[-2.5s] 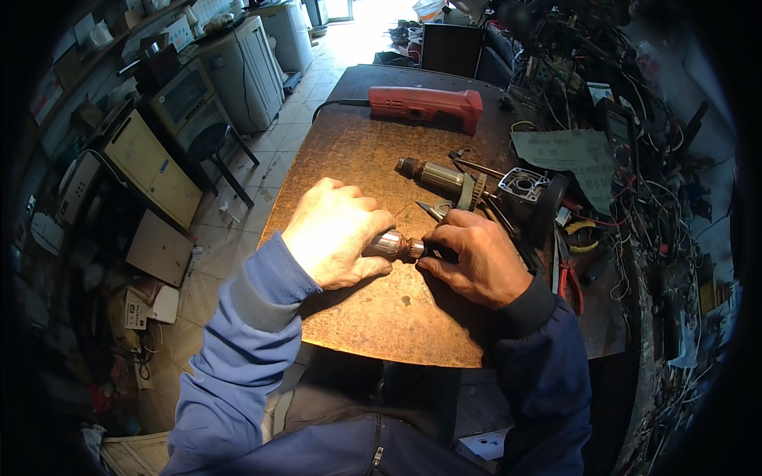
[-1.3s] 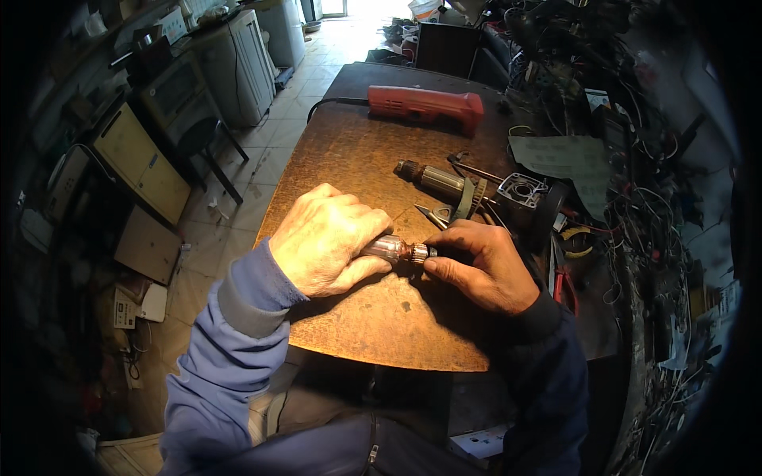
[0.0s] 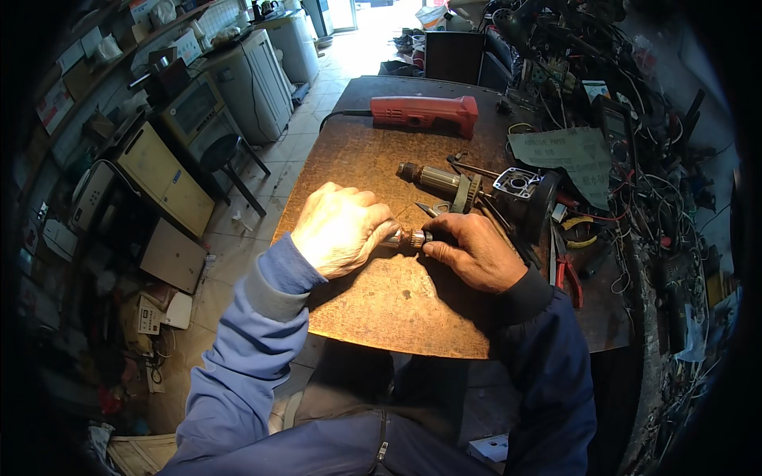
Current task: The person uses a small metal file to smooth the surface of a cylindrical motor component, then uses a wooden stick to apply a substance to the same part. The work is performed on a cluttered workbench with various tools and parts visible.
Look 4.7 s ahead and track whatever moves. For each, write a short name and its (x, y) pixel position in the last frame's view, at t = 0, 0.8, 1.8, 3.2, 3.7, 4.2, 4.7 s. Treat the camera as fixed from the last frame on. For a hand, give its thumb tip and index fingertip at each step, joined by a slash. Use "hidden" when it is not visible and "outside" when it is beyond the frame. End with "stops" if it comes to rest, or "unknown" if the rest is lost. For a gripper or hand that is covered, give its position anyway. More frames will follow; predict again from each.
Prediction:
small gray-green sandpaper strip: (462, 194) (462, 194) (462, 194) (452, 214) (426, 242) (423, 255) (420, 257)
left hand: (391, 228)/(383, 225) (391, 222)/(377, 226) (397, 247)/(389, 231) (394, 258)/(388, 233) (397, 255)/(390, 232) (400, 253)/(391, 232) (393, 255)/(394, 223)
right hand: (424, 248)/(425, 237) (416, 253)/(421, 237) (476, 195)/(475, 182) (454, 224)/(459, 217) (435, 252)/(432, 237) (433, 260)/(428, 245) (432, 261)/(427, 250)

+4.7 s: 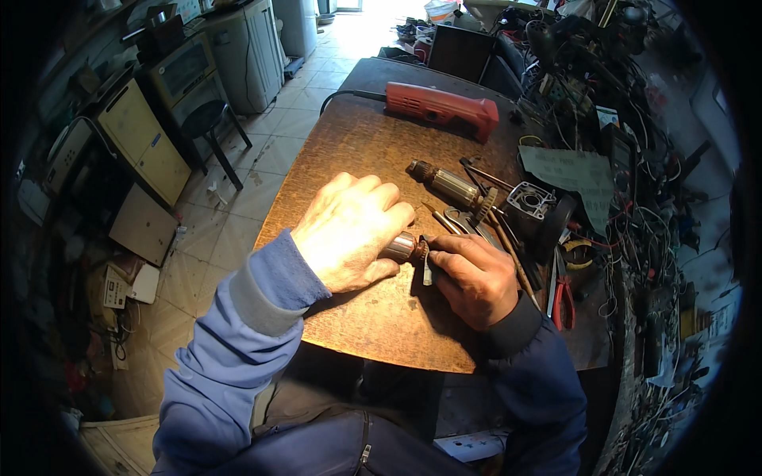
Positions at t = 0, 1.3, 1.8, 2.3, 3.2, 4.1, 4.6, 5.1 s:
small gray-green sandpaper strip: (426, 264) (427, 262) (429, 261) (428, 261) (425, 261) (428, 257) (428, 246) (428, 239)
left hand: (397, 258)/(402, 224) (407, 261)/(402, 218) (396, 257)/(401, 212) (409, 260)/(414, 206) (399, 265)/(398, 228) (402, 257)/(394, 232) (404, 256)/(397, 230) (407, 252)/(404, 221)

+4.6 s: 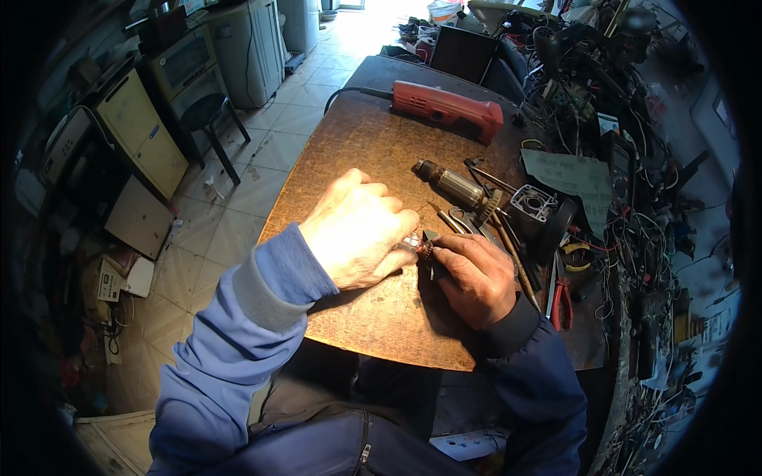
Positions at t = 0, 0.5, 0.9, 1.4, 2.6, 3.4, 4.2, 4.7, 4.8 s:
left hand: (407, 255)/(401, 228) (410, 251)/(409, 220) (412, 253)/(412, 212) (394, 260)/(410, 209) (404, 254)/(414, 206) (402, 259)/(415, 197) (410, 257)/(418, 204) (397, 257)/(413, 202) (404, 257)/(422, 201)

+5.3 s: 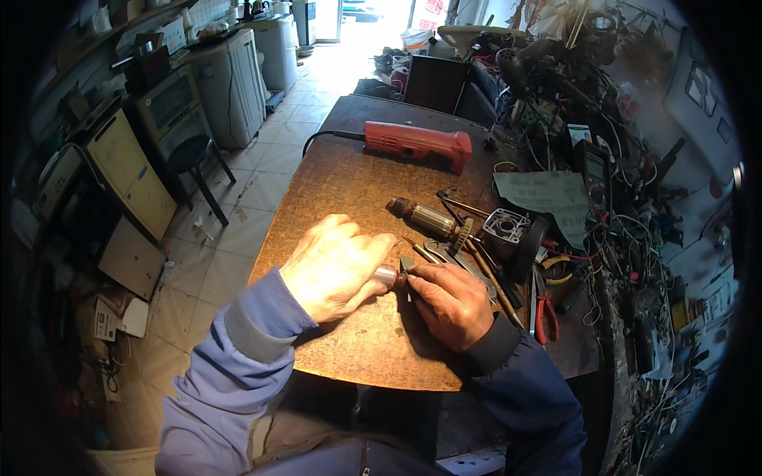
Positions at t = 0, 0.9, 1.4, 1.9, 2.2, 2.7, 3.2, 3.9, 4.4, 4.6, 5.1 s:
left hand: (376, 290)/(389, 238) (386, 287)/(394, 241) (377, 290)/(381, 244) (385, 286)/(395, 242) (387, 285)/(393, 243) (390, 279)/(389, 250) (387, 289)/(392, 241) (394, 287)/(394, 243) (387, 285)/(391, 246) (390, 290)/(391, 247) (382, 291)/(388, 248)

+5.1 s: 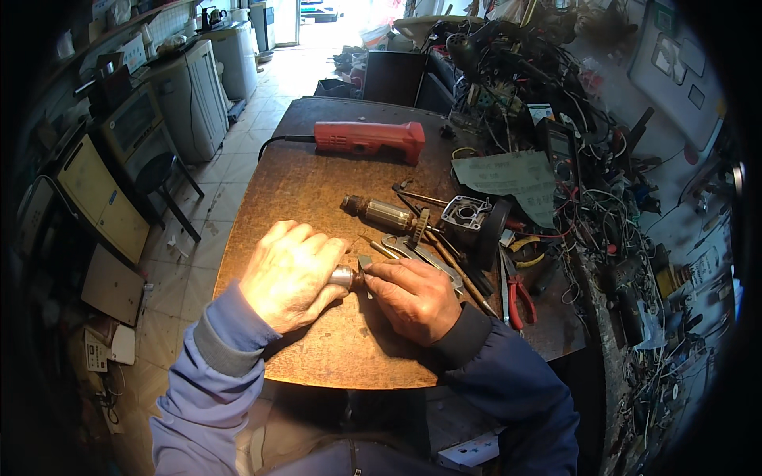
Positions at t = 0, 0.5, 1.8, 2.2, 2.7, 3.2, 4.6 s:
small gray-green sandpaper strip: (364, 263) (362, 263) (363, 262) (364, 259) (391, 246) (409, 245) (392, 240)
left hand: (343, 292)/(343, 248) (342, 290)/(337, 247) (339, 289)/(336, 249) (342, 287)/(338, 257) (344, 275)/(332, 260) (339, 294)/(335, 261) (357, 290)/(351, 256)
right hand: (378, 295)/(369, 278) (378, 293)/(367, 279) (379, 292)/(368, 278) (380, 289)/(370, 277) (406, 272)/(400, 253) (414, 247)/(413, 230) (382, 283)/(381, 256)

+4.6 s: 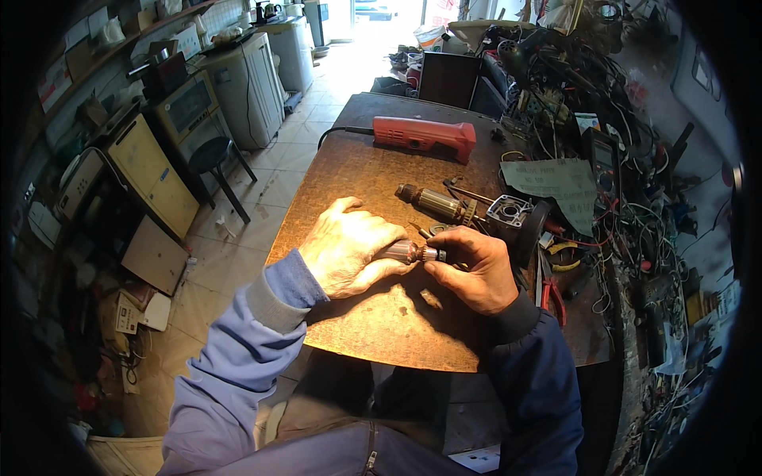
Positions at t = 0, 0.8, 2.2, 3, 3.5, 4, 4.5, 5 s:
motor armature with fan and metal end plate: (398, 250) (396, 252) (392, 255) (392, 251) (367, 197) (357, 191) stops
left hand: (402, 272)/(400, 240) (398, 270)/(395, 241) (396, 272)/(391, 243) (396, 269)/(394, 239) (341, 167)/(382, 177) (338, 166)/(369, 168) (324, 160)/(367, 166) (325, 162)/(370, 175)
right hand: (426, 268)/(428, 244) (425, 269)/(428, 250) (422, 268)/(419, 255) (440, 239)/(429, 249) (439, 240)/(430, 253) (431, 252)/(426, 255) (429, 259)/(427, 255) (426, 260)/(424, 257)

